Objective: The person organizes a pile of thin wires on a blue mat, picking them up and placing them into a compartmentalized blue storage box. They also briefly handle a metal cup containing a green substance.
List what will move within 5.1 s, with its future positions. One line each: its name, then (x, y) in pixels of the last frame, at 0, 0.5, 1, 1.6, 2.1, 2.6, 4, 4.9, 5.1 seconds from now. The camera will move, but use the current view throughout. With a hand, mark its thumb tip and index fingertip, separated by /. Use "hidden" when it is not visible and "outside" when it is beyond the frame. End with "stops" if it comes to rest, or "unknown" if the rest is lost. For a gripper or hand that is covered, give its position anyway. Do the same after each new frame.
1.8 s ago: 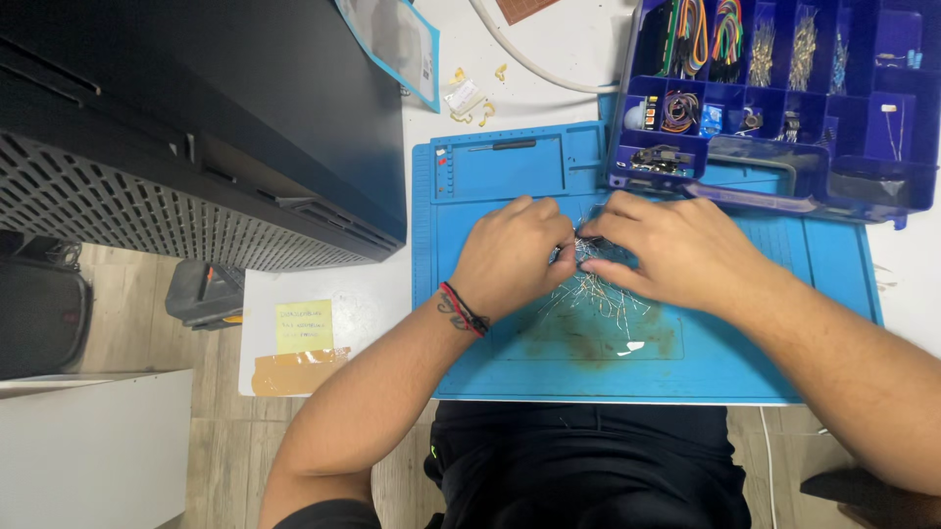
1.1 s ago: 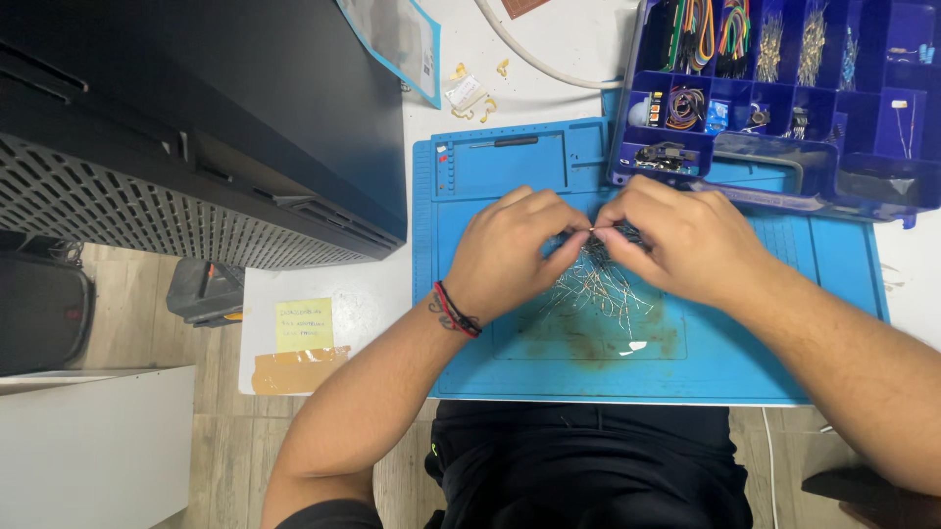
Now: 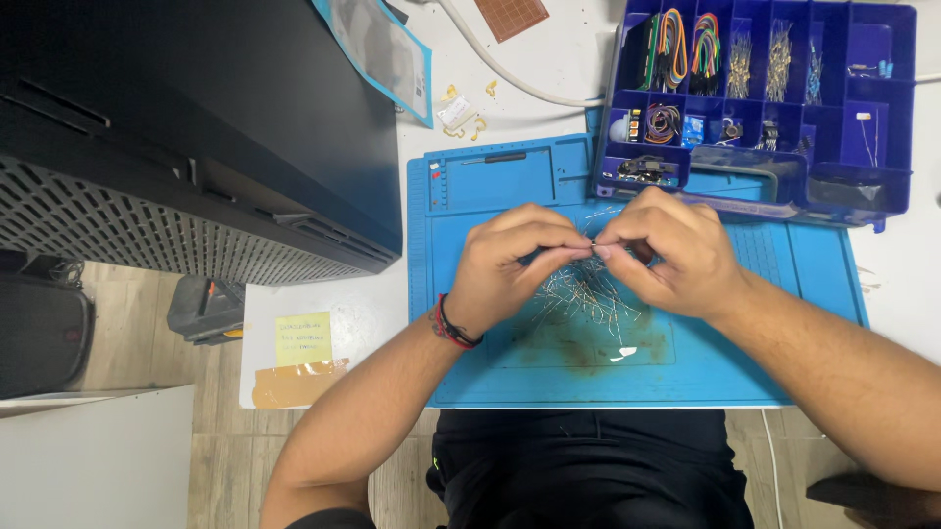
thin wire resistor: (593, 247) (595, 244) (593, 239) (760, 42) hidden hidden hidden hidden hidden
left hand: (586, 249)/(590, 244) (586, 252)/(597, 248) (579, 245)/(588, 242) (568, 233)/(571, 211) (561, 234)/(564, 219) (566, 264)/(567, 251) (561, 241)/(572, 226) (572, 236)/(574, 235) (572, 236)/(574, 237)
right hand: (599, 239)/(601, 241) (599, 242)/(596, 245) (604, 226)/(599, 232) (767, 73)/(775, 72) (776, 63)/(781, 57) (628, 205)/(626, 198) (589, 243)/(589, 237) (584, 252)/(591, 225) (581, 244)/(586, 233)

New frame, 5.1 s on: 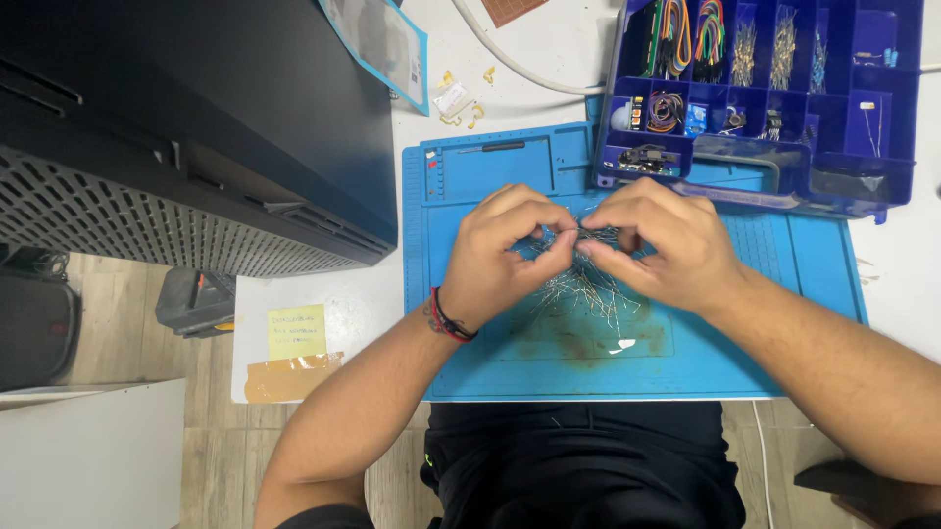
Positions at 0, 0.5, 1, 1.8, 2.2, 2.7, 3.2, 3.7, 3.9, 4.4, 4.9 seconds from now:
thin wire resistor: (581, 228) (581, 233) (581, 239) (595, 243) (597, 244) (595, 250) (595, 247) (600, 244) (596, 244) (596, 229) (591, 230)
left hand: (574, 228)/(576, 229) (573, 231)/(575, 233) (574, 235)/(576, 238) (585, 246)/(593, 245) (584, 245)/(591, 245) (587, 252)/(594, 252) (584, 249)/(588, 252) (588, 248)/(593, 242) (591, 247)/(590, 239) (585, 237)/(592, 229) (583, 232)/(590, 225)
right hand: (582, 236)/(588, 224) (587, 233)/(589, 230) (589, 238)/(585, 237) (594, 238)/(602, 242) (596, 240)/(608, 242) (591, 252)/(604, 253) (596, 238)/(610, 244) (594, 237)/(606, 244) (588, 237)/(599, 244) (598, 223)/(602, 207) (596, 222)/(595, 224)

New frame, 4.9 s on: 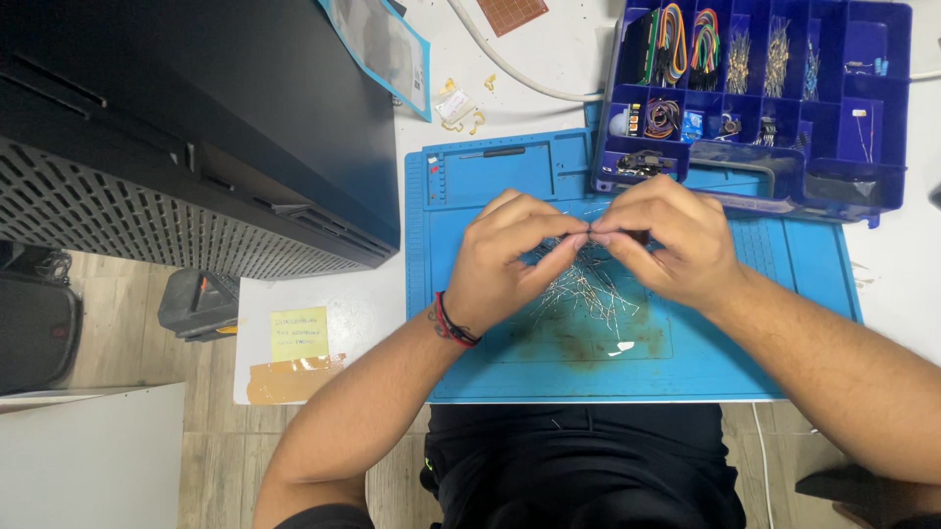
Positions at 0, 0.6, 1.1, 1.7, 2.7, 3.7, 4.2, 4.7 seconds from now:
left hand: (581, 233)/(588, 227) (574, 231)/(582, 227) (570, 225)/(583, 213) (574, 220)/(571, 213) (557, 256)/(588, 217) (543, 257)/(554, 250) (552, 252)/(551, 244) (568, 241)/(571, 226)
right hand: (595, 224)/(593, 226) (601, 218)/(598, 225) (607, 205)/(607, 214) (874, 32)/(881, 35) (618, 244)/(616, 234) (609, 238)/(616, 242) (597, 247)/(606, 246) (597, 239)/(594, 224)

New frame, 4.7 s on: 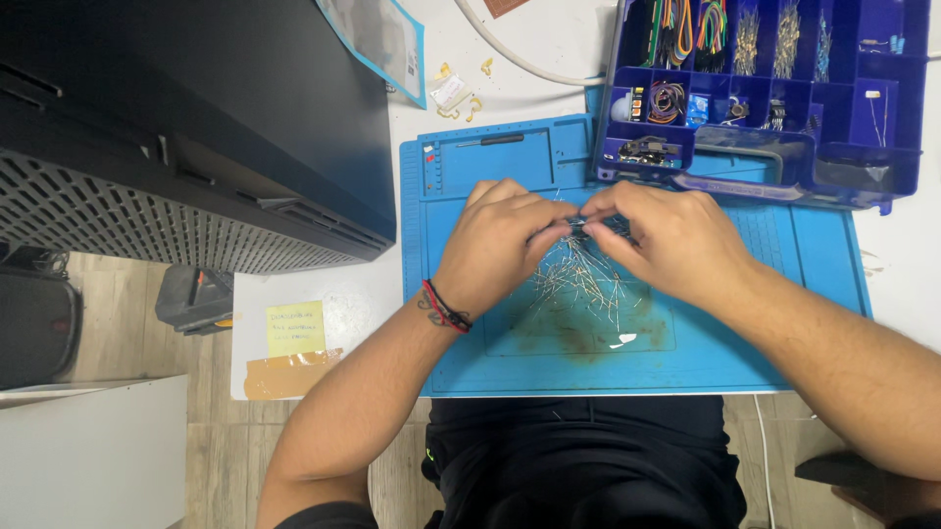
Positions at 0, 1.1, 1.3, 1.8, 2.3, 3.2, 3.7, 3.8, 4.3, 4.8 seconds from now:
left hand: (568, 231)/(571, 215) (584, 237)/(590, 220) (586, 237)/(593, 234) (583, 224)/(588, 214) (576, 214)/(581, 206) (577, 223)/(561, 204) (581, 224)/(579, 208) (582, 221)/(583, 212) (574, 220)/(583, 214) (572, 215)/(579, 212)
right hand: (598, 228)/(594, 214) (592, 233)/(595, 226) (594, 234)/(600, 223) (595, 212)/(599, 213) (601, 204)/(602, 207) (623, 181)/(618, 156) (606, 196)/(603, 197) (604, 198)/(601, 199) (598, 208)/(608, 210) (599, 210)/(604, 215)

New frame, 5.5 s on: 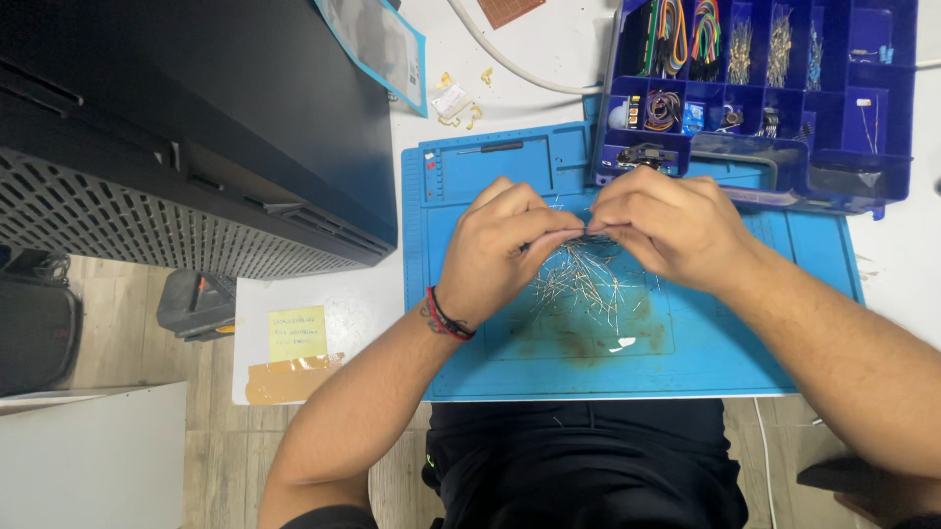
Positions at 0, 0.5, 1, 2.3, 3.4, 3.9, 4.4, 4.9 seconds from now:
left hand: (573, 229)/(576, 224) (578, 233)/(576, 220) (577, 229)/(576, 217) (531, 213)/(538, 199) (549, 230)/(543, 224) stops
right hand: (594, 216)/(595, 224) (596, 215)/(593, 223) (594, 220)/(595, 221) (753, 64)/(760, 56) (642, 226)/(624, 210) (642, 221)/(633, 221) (635, 224)/(625, 222) (632, 223)/(628, 207)

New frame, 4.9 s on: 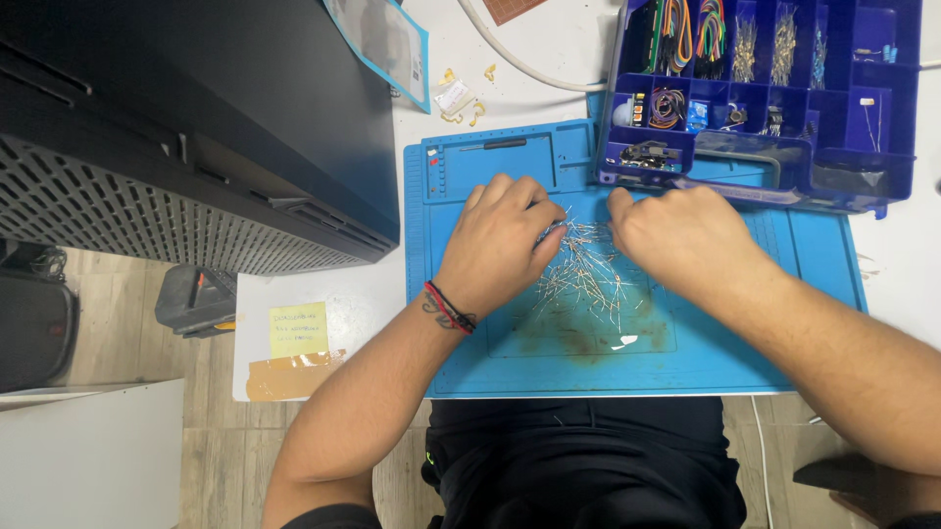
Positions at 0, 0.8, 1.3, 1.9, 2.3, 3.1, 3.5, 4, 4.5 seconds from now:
thin wire resistor: hidden hidden (587, 215) (788, 27) hidden hidden hidden hidden hidden
left hand: (558, 230)/(553, 223) (578, 237)/(576, 212) (570, 217)/(573, 212) (562, 200)/(561, 201) (563, 202)/(560, 207) (561, 210)/(564, 199) (554, 206)/(565, 196) (551, 203)/(564, 195) (506, 201)/(506, 191)
right hand: (635, 221)/(632, 204) (614, 231)/(634, 219) (603, 215)/(616, 217) (796, 39)/(806, 36) (761, 65)/(742, 41) outside outside outside outside

